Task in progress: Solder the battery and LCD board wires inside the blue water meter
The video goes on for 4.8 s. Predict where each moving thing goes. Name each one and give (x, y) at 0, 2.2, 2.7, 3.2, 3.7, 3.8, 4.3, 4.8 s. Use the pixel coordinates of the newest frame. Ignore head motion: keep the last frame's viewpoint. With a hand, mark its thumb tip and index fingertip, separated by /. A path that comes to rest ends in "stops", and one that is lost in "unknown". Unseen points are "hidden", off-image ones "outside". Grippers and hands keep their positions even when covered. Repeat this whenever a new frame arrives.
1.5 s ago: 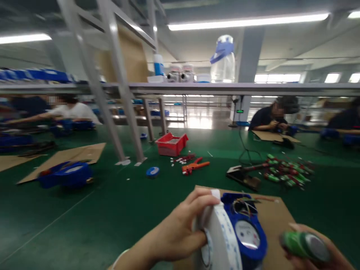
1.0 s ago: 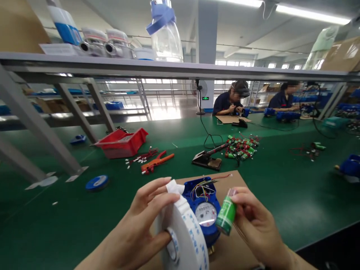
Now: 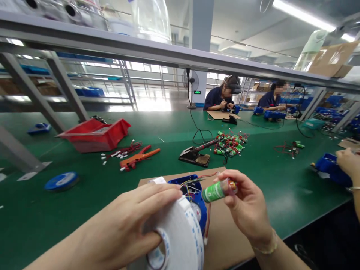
white double-sided tape roll: (169, 236) hidden hidden (69, 225) stops
green cylindrical battery with leads: (218, 191) (211, 246) (209, 213) (181, 175) (172, 188) (172, 188) (173, 194) (171, 195)
blue water meter: (192, 201) (192, 201) (192, 201) (192, 201) (186, 216) stops
right hand: (224, 200)/(226, 176) outside/(199, 256) (224, 221)/(216, 191) (182, 178)/(188, 167) (167, 192)/(173, 185) (166, 196)/(172, 187) (168, 204)/(171, 194) (164, 204)/(171, 193)

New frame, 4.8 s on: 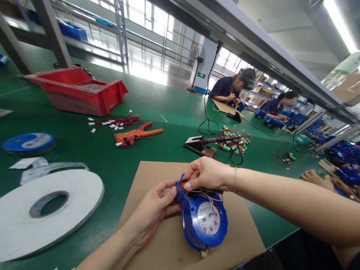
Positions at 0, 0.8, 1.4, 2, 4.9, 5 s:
green cylindrical battery with leads: (184, 186) (179, 181) (177, 186) (125, 182) (156, 193) (156, 193)
blue water meter: (202, 214) (211, 211) (203, 230) (154, 220) (178, 229) (178, 229)
small white solder spool: hidden hidden hidden hidden (243, 252) (231, 211)
left hand: (182, 188)/(181, 181) (178, 187)/(177, 180) (181, 210)/(169, 195) (128, 205)/(125, 192) unknown
right hand: (178, 196)/(184, 185) (225, 195)/(215, 168) (214, 222)/(206, 200) (189, 225)/(185, 197) (234, 253)/(230, 225) (227, 217)/(221, 198)

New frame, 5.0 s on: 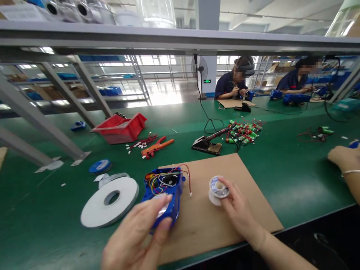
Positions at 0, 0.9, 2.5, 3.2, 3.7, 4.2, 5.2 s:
green cylindrical battery with leads: (149, 178) hidden hidden (152, 178) (183, 160) (196, 162) (189, 157)
blue water meter: (163, 195) (165, 202) (158, 200) (162, 200) (175, 174) (186, 171) (177, 174)
small white solder spool: (218, 190) hidden (216, 180) stops
green LCD circuit board: hidden (175, 175) (178, 180) (187, 175) (210, 170) (218, 174) (213, 170)
left hand: (161, 213)/(155, 196) (162, 187)/(160, 176) (160, 155)/(160, 162) (153, 204)/(156, 206) (180, 181)/(166, 174) (188, 181)/(177, 166) (204, 185)/(207, 191)
right hand: (222, 197)/(215, 182) (180, 172)/(184, 165) (178, 183)/(183, 172) (192, 182)/(193, 162) (214, 175)/(220, 159) (223, 179)/(219, 171) (204, 196)/(198, 190)

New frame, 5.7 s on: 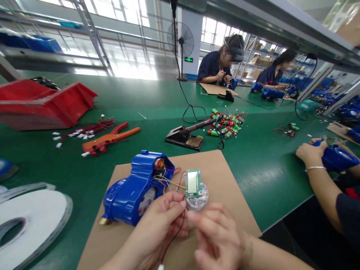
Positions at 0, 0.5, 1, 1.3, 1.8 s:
small white solder spool: (197, 197) (187, 200) (185, 202) (186, 198) (186, 198)
green LCD circuit board: (193, 183) (183, 187) (182, 192) stops
left hand: (193, 200)/(185, 203) (182, 206)/(176, 214) (175, 207)/(174, 227) (178, 209)/(178, 223) (175, 212)/(173, 226)
right hand: (195, 244)/(191, 218) (186, 212)/(190, 170) (185, 220)/(186, 171) (188, 215)/(190, 171) (190, 217)/(186, 174)

